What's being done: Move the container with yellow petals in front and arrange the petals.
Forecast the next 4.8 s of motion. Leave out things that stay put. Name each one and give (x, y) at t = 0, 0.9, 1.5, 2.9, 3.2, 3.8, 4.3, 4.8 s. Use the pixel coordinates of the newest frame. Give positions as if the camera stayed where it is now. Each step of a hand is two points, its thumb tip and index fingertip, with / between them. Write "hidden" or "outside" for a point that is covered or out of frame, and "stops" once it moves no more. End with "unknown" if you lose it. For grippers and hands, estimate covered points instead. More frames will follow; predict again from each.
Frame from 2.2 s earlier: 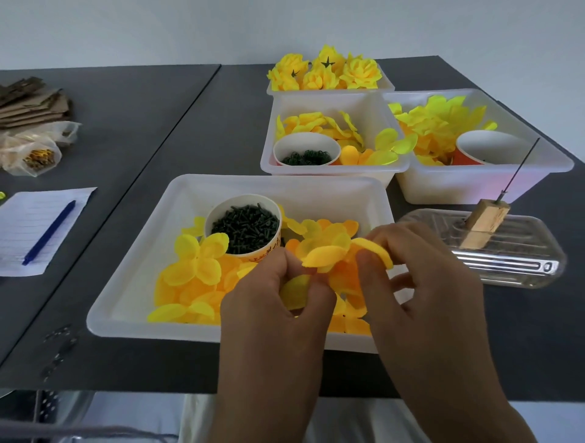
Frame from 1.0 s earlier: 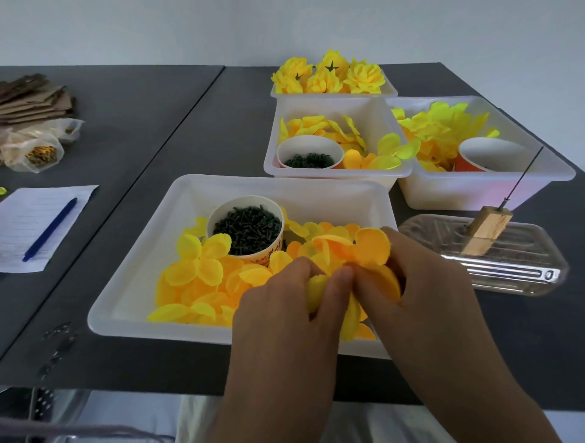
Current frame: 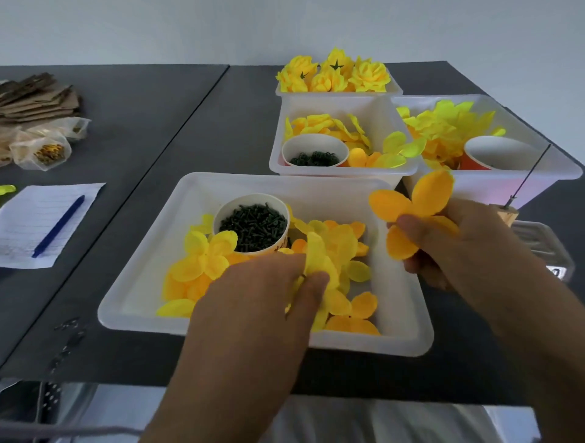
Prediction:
stack of small orange-yellow petals: (416, 212) (380, 272) (388, 281) (388, 275) (388, 279) (383, 277) (367, 259) (368, 270)
left hand: (334, 257)/(309, 297) (403, 249)/(378, 244) (396, 255)/(381, 248) (401, 244)/(385, 239) (397, 253)/(384, 244) (397, 244)/(388, 243) (385, 248)/(379, 259) (381, 251)/(366, 262)
right hand: (392, 218)/(395, 239) (363, 279)/(355, 269) (367, 295)/(353, 268) (362, 280)/(361, 276) (364, 291)/(360, 279) (353, 284)/(344, 263) (347, 287)/(354, 268) (371, 257)/(347, 270)

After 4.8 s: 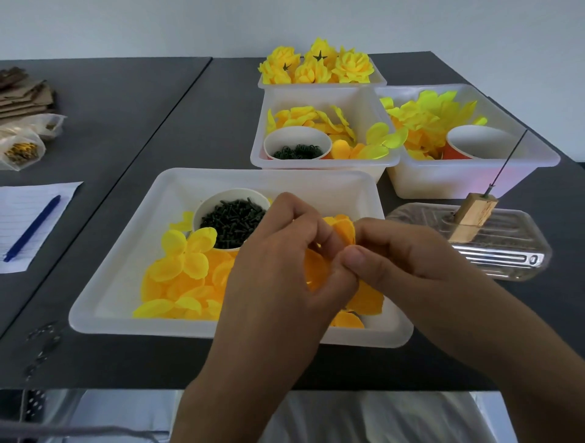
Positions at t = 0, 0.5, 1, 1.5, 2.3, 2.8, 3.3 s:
stack of small orange-yellow petals: (344, 263) (340, 261) (332, 250) (408, 213) (337, 241) (337, 246) (428, 178)
left hand: (356, 244)/(342, 256) (330, 249)/(335, 254) (376, 246)/(346, 238) (314, 234)/(314, 271) (331, 236)/(318, 261) (335, 257)/(329, 271) (270, 250)/(254, 261)
right hand: (345, 250)/(324, 264) (354, 232)/(342, 259) (339, 229)/(351, 250) (424, 187)/(415, 203) (321, 238)/(332, 257) (326, 243)/(331, 240) (406, 170)/(416, 192)

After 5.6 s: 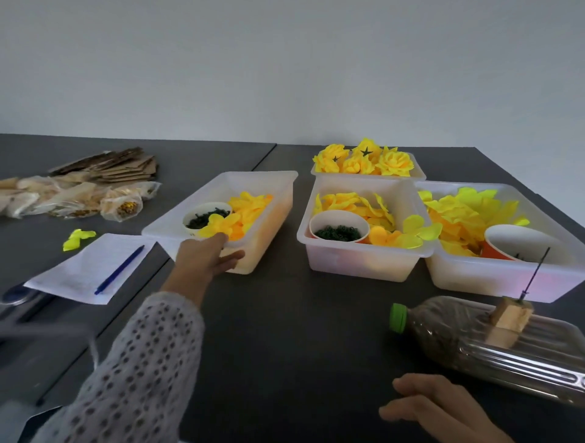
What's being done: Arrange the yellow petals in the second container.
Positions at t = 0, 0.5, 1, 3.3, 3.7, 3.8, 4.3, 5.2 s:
white plastic tub of small yellow petals: (229, 219) (255, 213) stops
white plastic tub of large yellow petals: (363, 227) (363, 227) (363, 227) hidden (366, 327) stops
stack of large orange-yellow petals: hidden hidden hidden (412, 383) (412, 383) (413, 387) (434, 326) (368, 281)
lemon-yellow fabric petal piece: (416, 233) (416, 233) (416, 233) (437, 280) hidden hidden hidden hidden
left hand: (228, 238)/(223, 243) (273, 226)/(266, 231) (272, 227)/(268, 243) unknown

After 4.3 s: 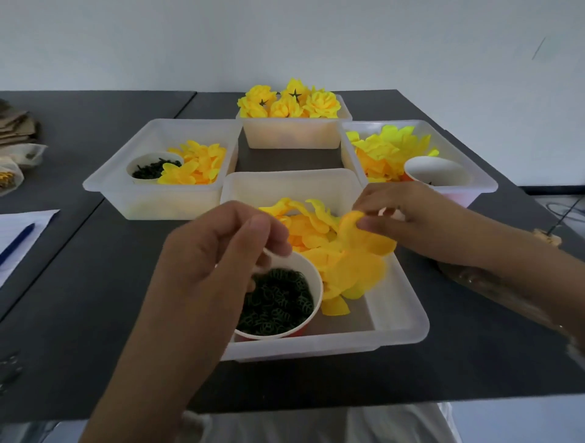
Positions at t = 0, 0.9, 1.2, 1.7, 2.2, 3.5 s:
stack of large orange-yellow petals: (361, 251) (295, 217) (291, 214) (299, 217) (280, 226) (290, 234)
left hand: (268, 220)/(288, 246) (244, 196)/(286, 169) (246, 194)/(287, 172) unknown
right hand: (350, 221)/(351, 229) (272, 250)/(290, 212) (266, 251)/(280, 210) (282, 235)/(297, 233) (319, 217)/(326, 208) (305, 264)/(300, 234)

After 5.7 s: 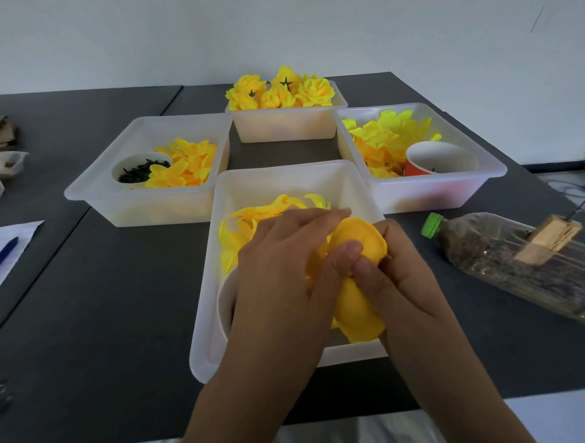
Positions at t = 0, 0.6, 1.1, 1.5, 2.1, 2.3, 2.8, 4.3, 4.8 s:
stack of large orange-yellow petals: hidden (345, 258) (336, 247) (342, 250) (338, 252) (336, 251) (338, 262) (337, 294) (273, 245)
thin yellow fabric petal layer: hidden hidden hidden hidden hidden hidden hidden (333, 264) (380, 250)

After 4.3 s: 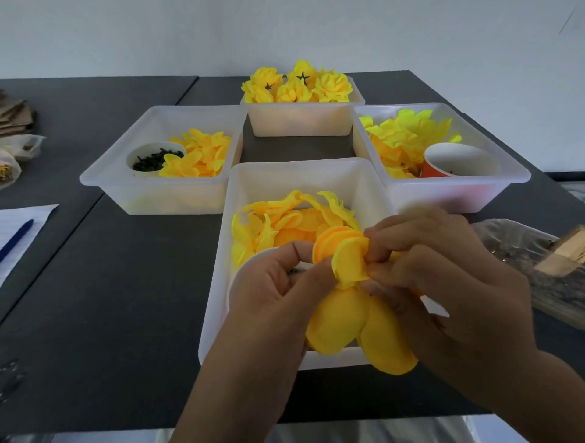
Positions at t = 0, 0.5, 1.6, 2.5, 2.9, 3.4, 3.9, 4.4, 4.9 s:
stack of large orange-yellow petals: (355, 294) (289, 241) (293, 256) (293, 279) (300, 287) (324, 288) (263, 270) (302, 283) (257, 261)
thin yellow fabric petal layer: (352, 263) (403, 251) hidden hidden hidden hidden hidden hidden hidden
thin yellow fabric petal layer: hidden hidden hidden hidden hidden hidden (362, 263) (355, 323) (355, 323)
left hand: (355, 265)/(351, 242) (253, 239)/(273, 222) (275, 255)/(292, 238) (285, 260)/(281, 236) (288, 265)/(283, 242) (295, 270)/(299, 244) (231, 253)/(229, 238) (269, 260)/(267, 235) (216, 250)/(213, 234)
right hand: (353, 257)/(344, 268) (445, 246)/(411, 247) (300, 253)/(324, 266) (272, 277)/(287, 239) (302, 270)/(295, 248) (331, 235)/(320, 251) (350, 212)/(348, 219) (287, 253)/(284, 251) (398, 169)/(364, 194)

